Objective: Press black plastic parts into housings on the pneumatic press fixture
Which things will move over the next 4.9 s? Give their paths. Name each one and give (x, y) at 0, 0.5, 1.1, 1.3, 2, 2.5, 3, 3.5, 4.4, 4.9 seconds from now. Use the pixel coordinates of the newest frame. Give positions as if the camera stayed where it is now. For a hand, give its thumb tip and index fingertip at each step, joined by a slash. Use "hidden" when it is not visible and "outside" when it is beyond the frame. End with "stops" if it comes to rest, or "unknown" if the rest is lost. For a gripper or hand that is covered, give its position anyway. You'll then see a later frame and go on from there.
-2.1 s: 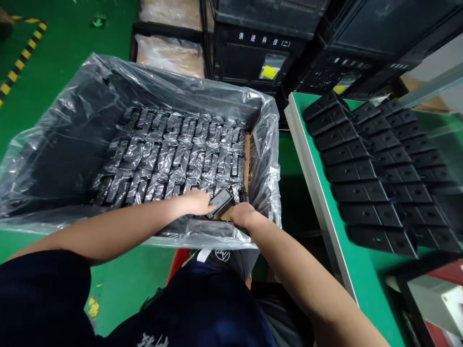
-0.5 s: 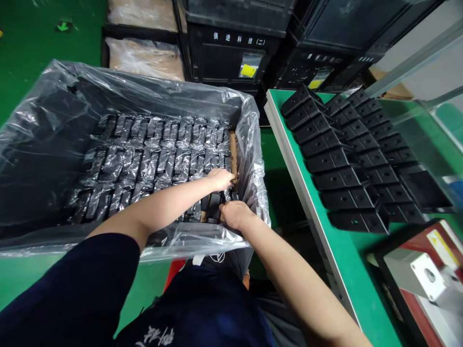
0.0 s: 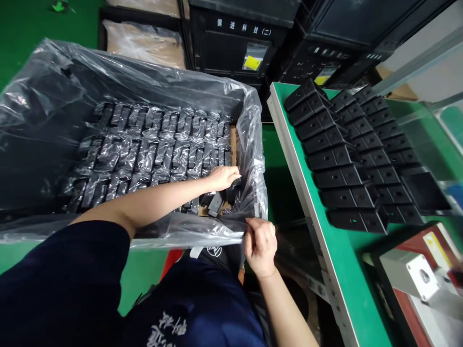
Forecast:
bunch of crumpled clear plastic wrappers: hidden hidden hidden hidden hidden (239, 193) (237, 192) (234, 191) (226, 196) (228, 194)
black plastic part: hidden hidden hidden hidden hidden (189, 193) (189, 196) (181, 196) (147, 194) (147, 194)
black plastic part: hidden hidden hidden hidden hidden hidden hidden hidden (185, 180) (197, 166)
left hand: (239, 175)/(237, 178) (242, 178)/(228, 182) (228, 217)/(224, 219) (237, 205)/(227, 210) (237, 194)/(228, 198) (211, 160)/(210, 165) (200, 179)/(198, 182) (186, 163)/(182, 172) (190, 172)/(187, 175) (198, 149)/(194, 152)
right hand: (251, 231)/(246, 222) (248, 231)/(243, 222) (247, 230)/(242, 222) (251, 223)/(245, 216) (221, 222)/(248, 182) (231, 190)/(226, 188) (224, 191)/(228, 198) (223, 191)/(222, 192) (220, 196)/(219, 193) (221, 194)/(221, 190)

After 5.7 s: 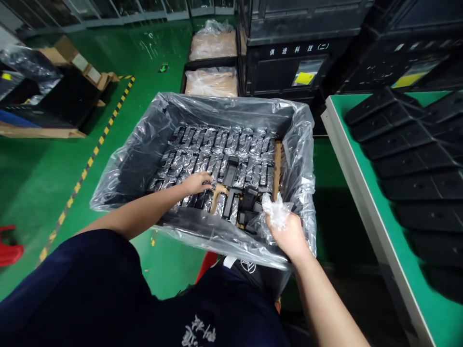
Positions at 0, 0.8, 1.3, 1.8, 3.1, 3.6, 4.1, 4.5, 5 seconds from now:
bunch of crumpled clear plastic wrappers: (275, 211) (268, 212) (266, 212) (266, 210) (277, 215) (276, 214) (276, 214) (276, 211) (252, 225)
left hand: (213, 183)/(212, 182) (199, 177)/(194, 180) (200, 179)/(196, 179) (198, 172)/(197, 174) (187, 177)/(185, 177) (176, 171)/(172, 172) (180, 172)/(178, 171) (175, 172)/(173, 174) (244, 216)/(240, 220)
right hand: (268, 213)/(265, 218) (269, 217)/(260, 210) (270, 219)/(261, 214) (271, 220)/(261, 213) (262, 220)/(263, 220) (262, 220)/(264, 219) (262, 220)/(264, 219) (262, 220)/(263, 218) (231, 232)/(231, 200)

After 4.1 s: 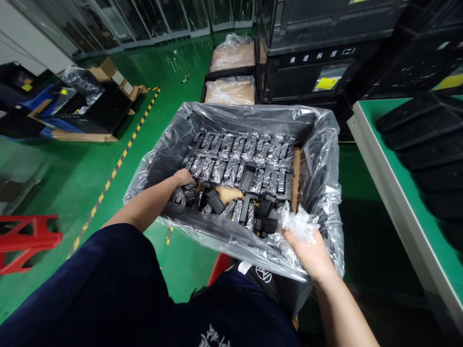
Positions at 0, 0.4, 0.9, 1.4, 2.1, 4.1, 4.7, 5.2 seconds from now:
bunch of crumpled clear plastic wrappers: (298, 224) (298, 221) (274, 233) (311, 244) (298, 245) stops
left hand: (199, 176)/(197, 175) (195, 176)/(193, 178) (267, 223)/(262, 226) (198, 171)/(194, 171) (181, 167)/(178, 167) unknown
right hand: (283, 229)/(284, 228) (283, 229)/(283, 227) (252, 238)/(252, 206) (304, 247)/(297, 237) (301, 250)/(293, 243) (302, 251)/(296, 249) (302, 250)/(294, 242) (302, 250)/(294, 243)

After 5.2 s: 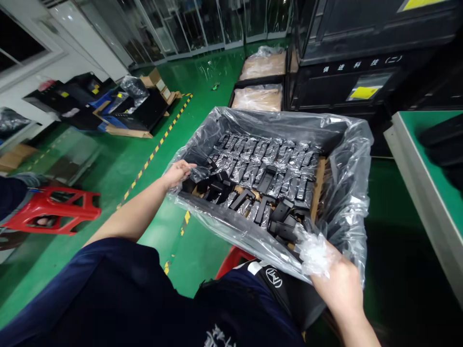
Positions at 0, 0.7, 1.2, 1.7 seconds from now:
left hand: (191, 168)/(190, 170) (205, 190)/(201, 189) (208, 193)/(205, 192) (210, 190)/(206, 189)

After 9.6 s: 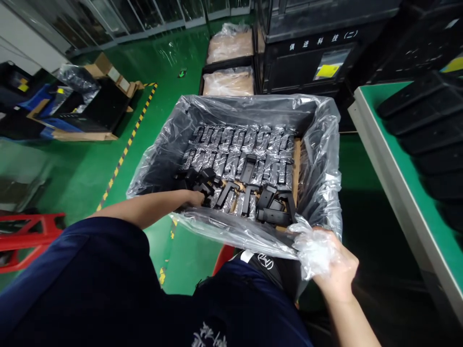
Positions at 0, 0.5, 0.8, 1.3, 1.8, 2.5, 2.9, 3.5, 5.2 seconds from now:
left hand: (210, 206)/(204, 205) (211, 205)/(205, 204) (214, 207)/(208, 206) (209, 187)/(206, 190) (228, 197)/(229, 190) (223, 180)/(208, 188) (218, 201)/(209, 199) (217, 207)/(211, 207) unknown

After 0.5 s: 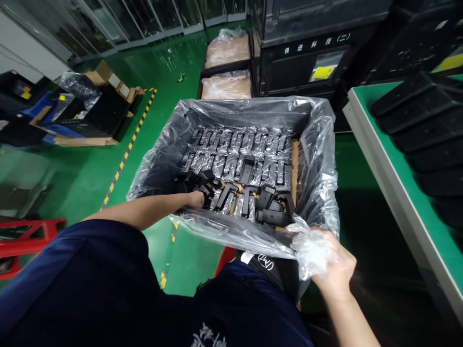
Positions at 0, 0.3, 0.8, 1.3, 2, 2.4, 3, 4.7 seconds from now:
left hand: (211, 206)/(205, 206) (214, 209)/(208, 207) (209, 189)/(205, 192) (227, 198)/(228, 191) (221, 181)/(207, 189) (217, 203)/(208, 201) (217, 208)/(211, 208) unknown

